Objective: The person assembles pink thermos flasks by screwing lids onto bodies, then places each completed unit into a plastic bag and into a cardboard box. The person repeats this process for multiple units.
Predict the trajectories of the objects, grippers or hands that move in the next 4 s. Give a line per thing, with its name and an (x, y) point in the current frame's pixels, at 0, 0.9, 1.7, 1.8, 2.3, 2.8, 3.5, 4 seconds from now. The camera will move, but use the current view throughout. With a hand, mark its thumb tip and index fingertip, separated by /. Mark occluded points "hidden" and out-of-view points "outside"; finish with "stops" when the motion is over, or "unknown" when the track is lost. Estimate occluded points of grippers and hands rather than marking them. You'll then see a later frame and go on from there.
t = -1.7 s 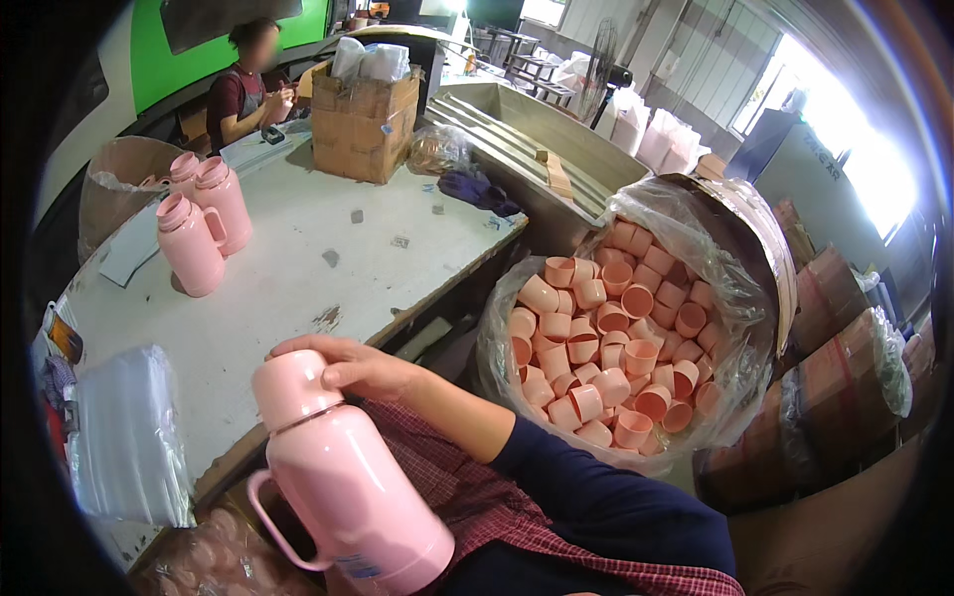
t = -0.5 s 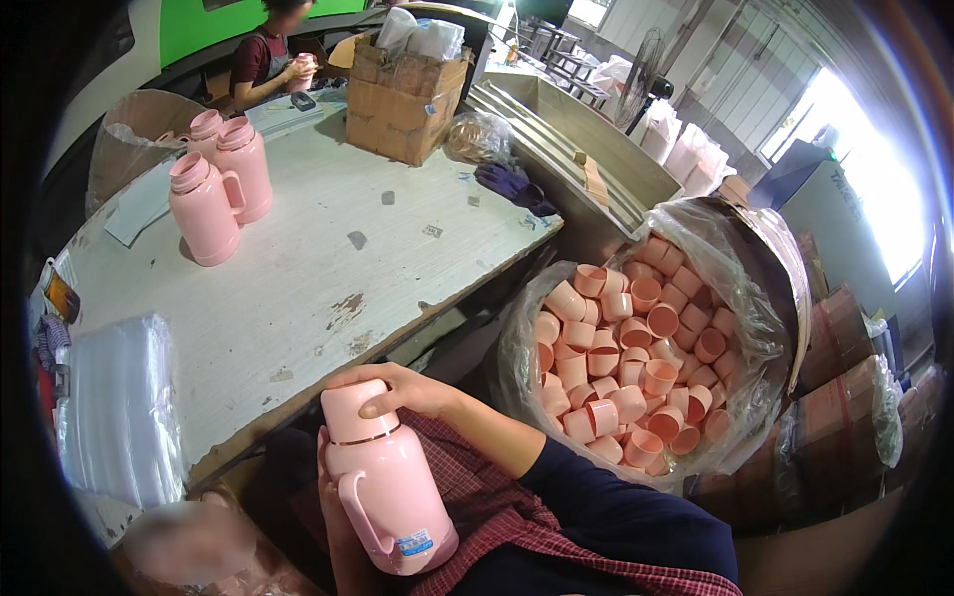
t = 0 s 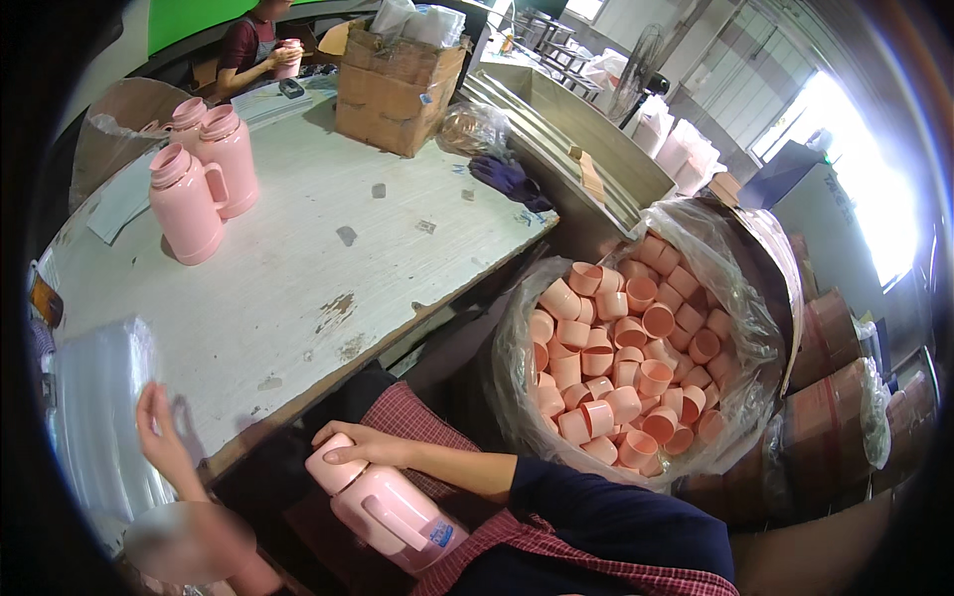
pink thermos flask: (396, 516) (399, 508) (420, 527) (420, 527) (420, 527) (422, 527) (442, 523) (430, 558)
pink cup lid: (337, 463) (335, 467) (357, 481) (357, 481) (357, 481) (373, 488) (397, 472) (376, 540)
clear plastic bag: (112, 410) (155, 402) (236, 416) (236, 411) (303, 398) (350, 482) (386, 496) (363, 520)
left hand: (161, 399)/(147, 386) (203, 413)/(211, 413) (340, 448)/(327, 432) (341, 449)/(325, 430) (300, 482)/(287, 456) (364, 562)/(364, 548) (353, 481)/(363, 467) (297, 528)/(305, 518)
right hand: (329, 457)/(316, 445) (320, 418)/(303, 436) (327, 437)/(318, 423) (326, 437)/(316, 427) (356, 440)/(363, 444) (413, 529)/(403, 524) (459, 564)/(453, 557) (422, 532)/(418, 527)

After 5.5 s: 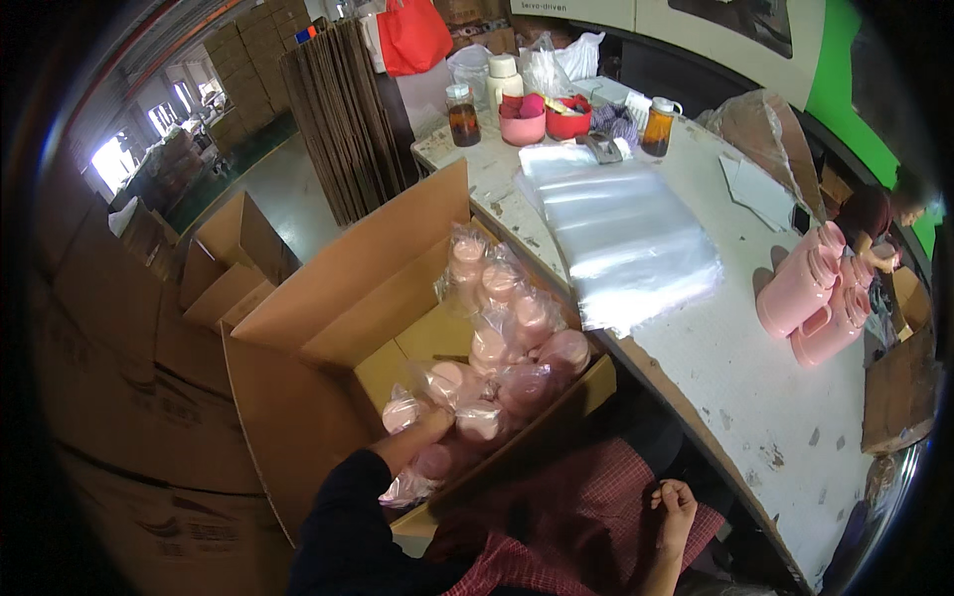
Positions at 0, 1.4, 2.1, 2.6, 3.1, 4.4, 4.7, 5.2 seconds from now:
pink thermos flask: (829, 328) (809, 322) (648, 549) (649, 544) (649, 542) (640, 537) (636, 539) (633, 545)
pink cup lid: hidden hidden hidden outside outside (682, 500) (680, 502) (693, 500)
left hand: (445, 419)/(444, 419) (599, 505)/(613, 505) (671, 476)/(683, 467) (672, 470)/(679, 463) (671, 471)/(677, 467) (671, 486)/(678, 482) (668, 487)/(676, 484) (637, 535)/(654, 493)
right hand: (667, 483)/(661, 482) (765, 347)/(769, 347) (703, 581)/(707, 574) outside outside (685, 505)/(689, 489) (684, 507)/(684, 493) (680, 506)/(698, 486)

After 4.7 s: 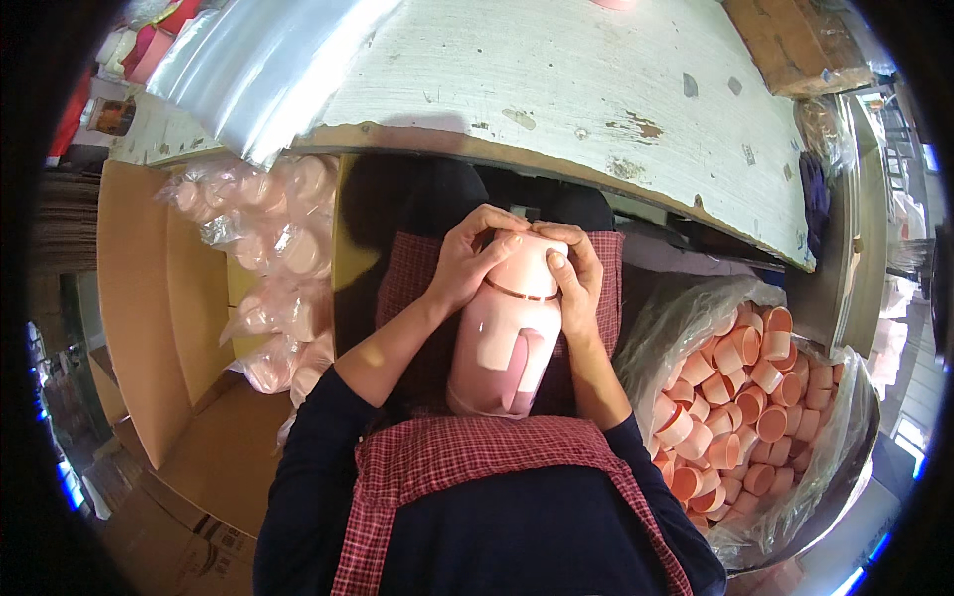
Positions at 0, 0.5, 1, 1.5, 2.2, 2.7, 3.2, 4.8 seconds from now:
pink thermos flask: (505, 343) (509, 349) (512, 341) (503, 327) (509, 349) (509, 349) (513, 330) (324, 302)
pink cup lid: (529, 264) (536, 258) (546, 250) (520, 237) (528, 265) (528, 265) (539, 242) (249, 314)
clear plastic bag: hidden (261, 55) (261, 55) (277, 37) (461, 115) (531, 205) (529, 294) (311, 312)
left hand: (511, 244)/(521, 231) (504, 335)/(508, 255) (519, 314)/(516, 244) (324, 47)/(314, 47) (509, 197)/(525, 206) (461, 244)/(464, 260) (472, 355)/(461, 324) (286, 289)/(276, 267)
right hand: (550, 256)/(542, 236) (535, 267)/(552, 220) (545, 238)/(557, 210) (533, 232)/(524, 205) (528, 218)/(535, 210) (593, 274)/(584, 284) (562, 363)/(550, 356) (582, 256)/(577, 217)

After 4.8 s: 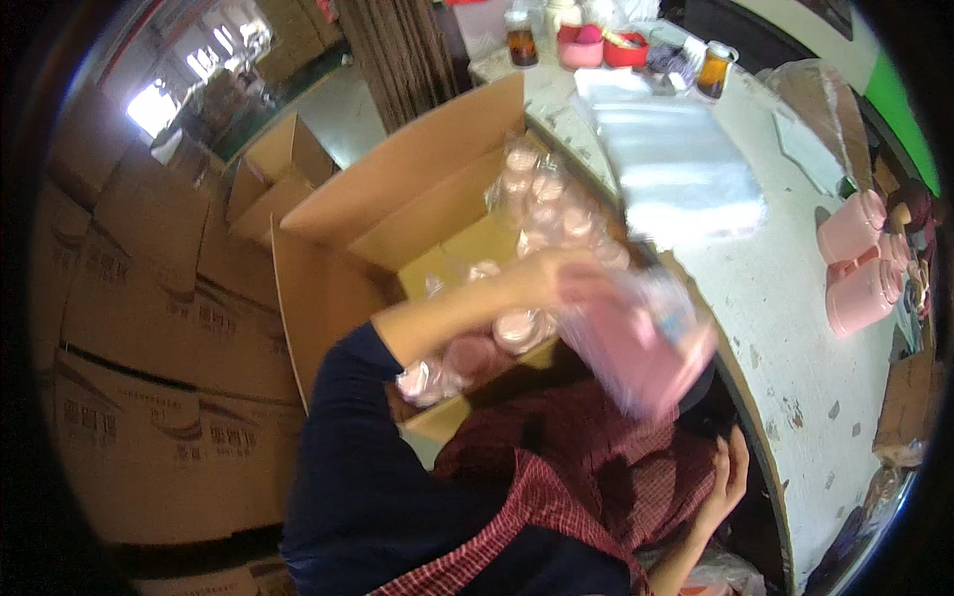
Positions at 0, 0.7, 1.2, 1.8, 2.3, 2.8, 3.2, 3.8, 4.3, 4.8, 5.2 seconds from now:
left hand: (589, 304)/(607, 290) (500, 327)/(501, 324) (621, 326)/(624, 323) (643, 306)/(649, 306) (646, 344)/(659, 348) (573, 328)/(587, 328) (535, 321)/(548, 317) (546, 322)/(562, 320) (568, 321)/(580, 323) (572, 316)/(583, 317) (570, 321)/(576, 321)
right hand: (721, 455)/(733, 433) (664, 492)/(673, 483) unknown

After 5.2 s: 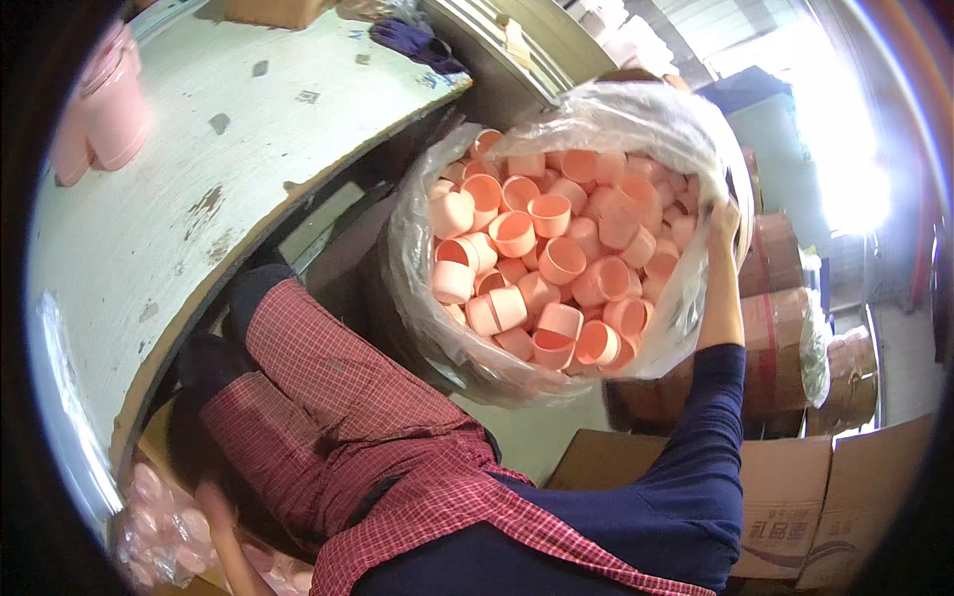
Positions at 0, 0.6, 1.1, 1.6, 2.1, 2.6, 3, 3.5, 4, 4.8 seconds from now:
pink thermos flask: (115, 107) (115, 107) (115, 107) (115, 107) (115, 107) (115, 107) (115, 107) (115, 107) (115, 107) (124, 152)
pink thermos flask: (70, 146) (70, 146) (70, 146) (70, 146) (70, 146) (70, 146) (70, 146) (70, 146) (70, 146) (65, 175)
pink thermos flask: (112, 56) (112, 56) (112, 56) (112, 56) (112, 56) (112, 56) (112, 56) (112, 56) (112, 56) (140, 72)
large clear sack of pink lids: (619, 209) (588, 218) (574, 227) (567, 229) (577, 214) (590, 222) (607, 220) (598, 204) stops
left hand: (220, 482)/(217, 473) (284, 398)/(288, 381) (474, 390)/(475, 385) (498, 396)/(503, 388) (480, 399)/(485, 391) (482, 420)/(489, 408) (471, 428)/(479, 414) (290, 474)/(284, 464) (90, 290)/(77, 261) unknown
right hand: (714, 199)/(710, 193) (673, 178)/(665, 180) (686, 195)/(684, 198) (677, 203)/(680, 205) (658, 220)/(664, 220) (663, 233)/(676, 225) (641, 288)/(657, 276) (277, 209)/(296, 193) unknown

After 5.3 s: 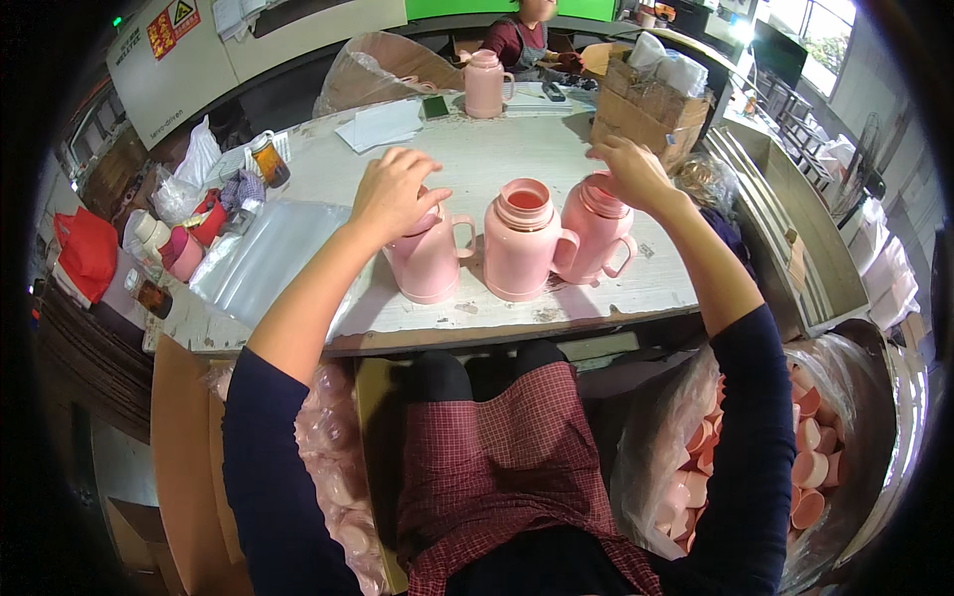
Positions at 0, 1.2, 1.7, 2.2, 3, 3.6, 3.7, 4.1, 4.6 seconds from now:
pink thermos flask: (423, 255) (429, 249) (425, 248) (430, 248) (445, 235) (445, 235) (445, 235) (423, 248) (419, 250)
pink thermos flask: (595, 231) (580, 249) stops
left hand: (443, 194)/(433, 170) (455, 186)/(436, 192) (437, 174)/(424, 183) (437, 166)/(432, 155) (696, 451)/(717, 448) (661, 462)/(691, 461) (628, 404)/(663, 397) (439, 160)/(434, 153) (427, 167)/(418, 177)
right hand: (589, 180)/(593, 159) (559, 180)/(580, 190) (564, 179)/(586, 190) (569, 177)/(588, 188) stops

